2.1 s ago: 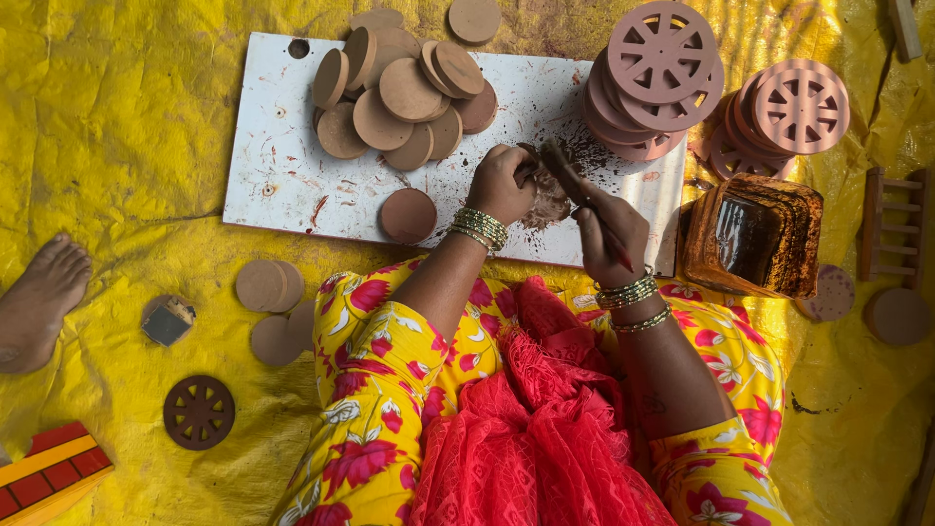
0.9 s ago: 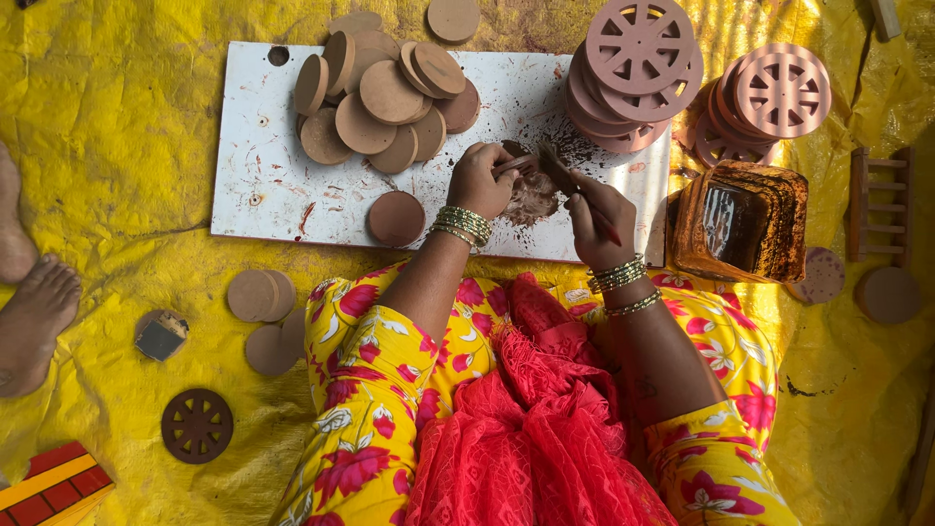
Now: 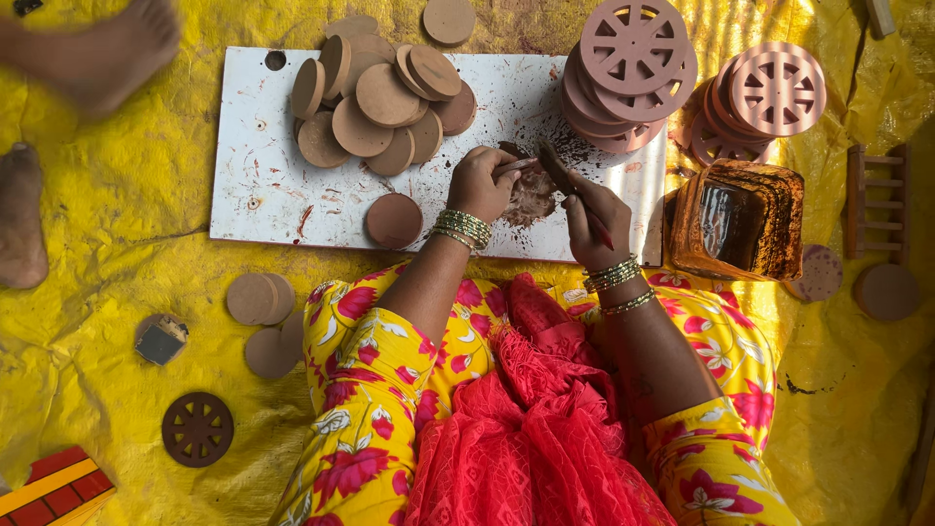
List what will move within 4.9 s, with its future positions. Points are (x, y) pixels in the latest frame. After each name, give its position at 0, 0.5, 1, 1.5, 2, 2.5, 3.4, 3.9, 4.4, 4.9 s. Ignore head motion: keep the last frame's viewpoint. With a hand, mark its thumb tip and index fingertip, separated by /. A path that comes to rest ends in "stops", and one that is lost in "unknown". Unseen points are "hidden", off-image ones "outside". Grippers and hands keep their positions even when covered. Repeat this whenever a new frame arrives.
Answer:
red-handled paintbrush: (574, 193) (579, 191) (592, 185) (578, 193) (591, 189) (591, 189) (578, 193) stops
right hand: (572, 197)/(571, 173) (577, 192)/(574, 171) (593, 185)/(589, 165) (582, 194)/(577, 173) (591, 190)/(586, 168) (590, 187)/(588, 168) (576, 197)/(572, 175) stops

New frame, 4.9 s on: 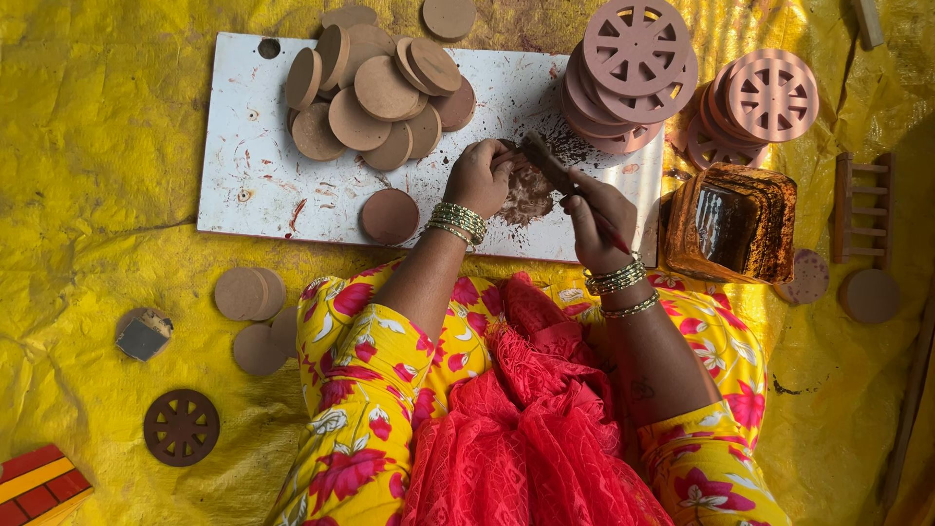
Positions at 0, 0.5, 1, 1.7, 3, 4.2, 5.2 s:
red-handled paintbrush: (574, 191) (569, 197) (577, 191) (581, 188) (577, 192) (559, 205) (548, 208)
brown spoked wooden wheel: (503, 158) (504, 162) (506, 162) (508, 157) (508, 162) (515, 170) (518, 170)
right hand: (579, 197)/(577, 173) (573, 199)/(571, 177) (581, 196)/(577, 176) (583, 189)/(570, 182) (580, 196)/(565, 192) (554, 208)/(546, 201) (552, 223)/(541, 213)

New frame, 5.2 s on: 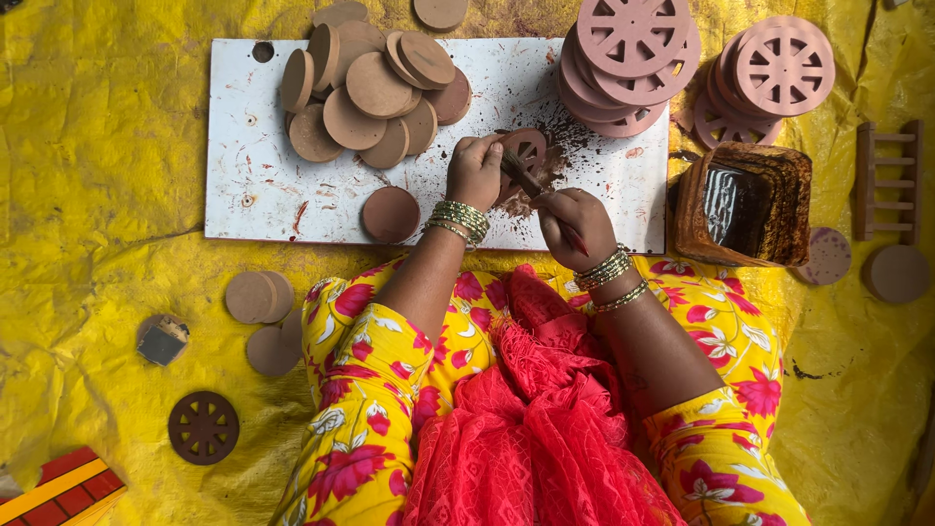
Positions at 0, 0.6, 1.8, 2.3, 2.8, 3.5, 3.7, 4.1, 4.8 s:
red-handled paintbrush: (544, 200) (550, 205) (561, 188) (580, 179) (582, 178) (582, 182) (577, 181) (579, 185) (559, 200)
left hand: (500, 141)/(501, 134) (506, 147)/(508, 137) (481, 154)/(478, 152) (491, 162)/(500, 139) (496, 167)/(511, 149) (493, 166)/(506, 147) (497, 164)/(516, 148) (487, 163)/(499, 143) (502, 162)/(495, 157)
right hand: (548, 216)/(536, 205) (551, 218)/(541, 207) (561, 183)/(551, 185) (584, 170)/(570, 175) (591, 167)/(573, 177) (587, 170)/(570, 179) (581, 169)/(564, 174) (577, 175)/(567, 181) (562, 201)/(557, 195)

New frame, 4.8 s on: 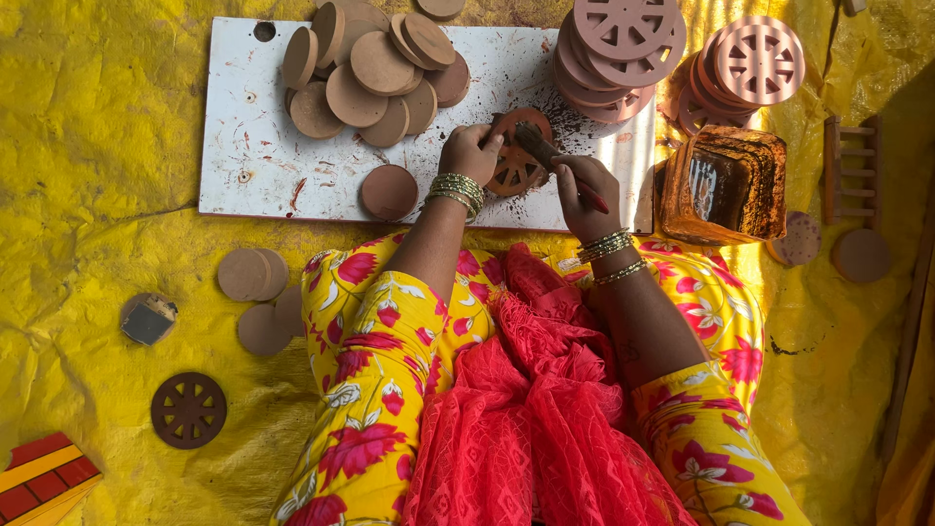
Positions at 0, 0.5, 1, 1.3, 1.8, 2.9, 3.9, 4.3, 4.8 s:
red-handled paintbrush: (560, 167) (551, 193) (540, 208) (525, 207) (539, 210) (571, 176) (570, 169) (537, 173) (537, 171)
brown spoked wooden wheel: (516, 152) (500, 170) (497, 185) (497, 185) (505, 184) (516, 167) (511, 163) (509, 152) (507, 152)
left hand: (504, 134)/(496, 131) (485, 170)/(476, 137) (490, 194)/(477, 159) (498, 193)/(482, 160) (518, 188)/(485, 166) (524, 180)/(500, 151) (504, 170)/(492, 142) (489, 156)/(482, 135) (483, 156)/(480, 136)
right hand: (562, 167)/(557, 162) (551, 190)/(548, 183) (538, 208)/(536, 197) (521, 208)/(520, 195) (538, 194)/(536, 186) (579, 162)/(569, 160) (577, 158)/(571, 156) (536, 180)/(536, 162) (539, 174)/(538, 163)

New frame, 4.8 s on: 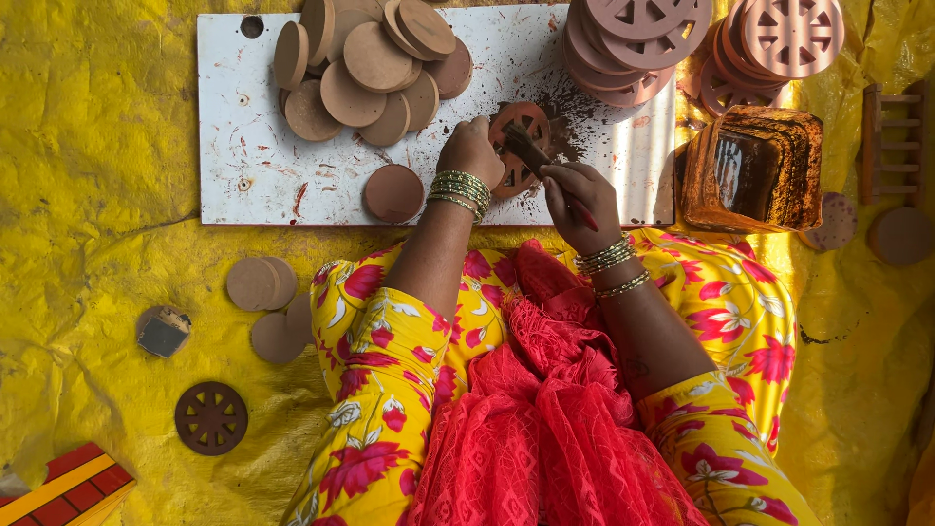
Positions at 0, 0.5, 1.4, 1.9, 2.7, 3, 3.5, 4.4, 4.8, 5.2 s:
red-handled paintbrush: (549, 175) (538, 182) (558, 168) (562, 169) (558, 170) (557, 170) (546, 175) (551, 179) (548, 182) (532, 189)
brown spoked wooden wheel: (516, 149) (520, 147) (526, 131) (529, 130) (539, 131) (541, 129) (536, 121) (511, 117) (508, 115) (510, 107)
left hand: (490, 155)/(486, 133) (485, 144)/(492, 121) (495, 136)/(497, 114) (493, 134)/(493, 113) (498, 132)/(505, 113) (498, 132)/(503, 114) (499, 132)/(498, 113) (488, 120)/(475, 105) (482, 127)/(474, 95) (488, 128)/(476, 92)
right hand: (552, 178)/(550, 166) (538, 192)/(538, 171) (563, 167)/(558, 159) (566, 165)/(559, 159) (558, 163)/(550, 160) (554, 166)/(548, 159) (539, 176)/(534, 163) (547, 187)/(545, 162) (542, 186)/(541, 163) (526, 194)/(518, 178)

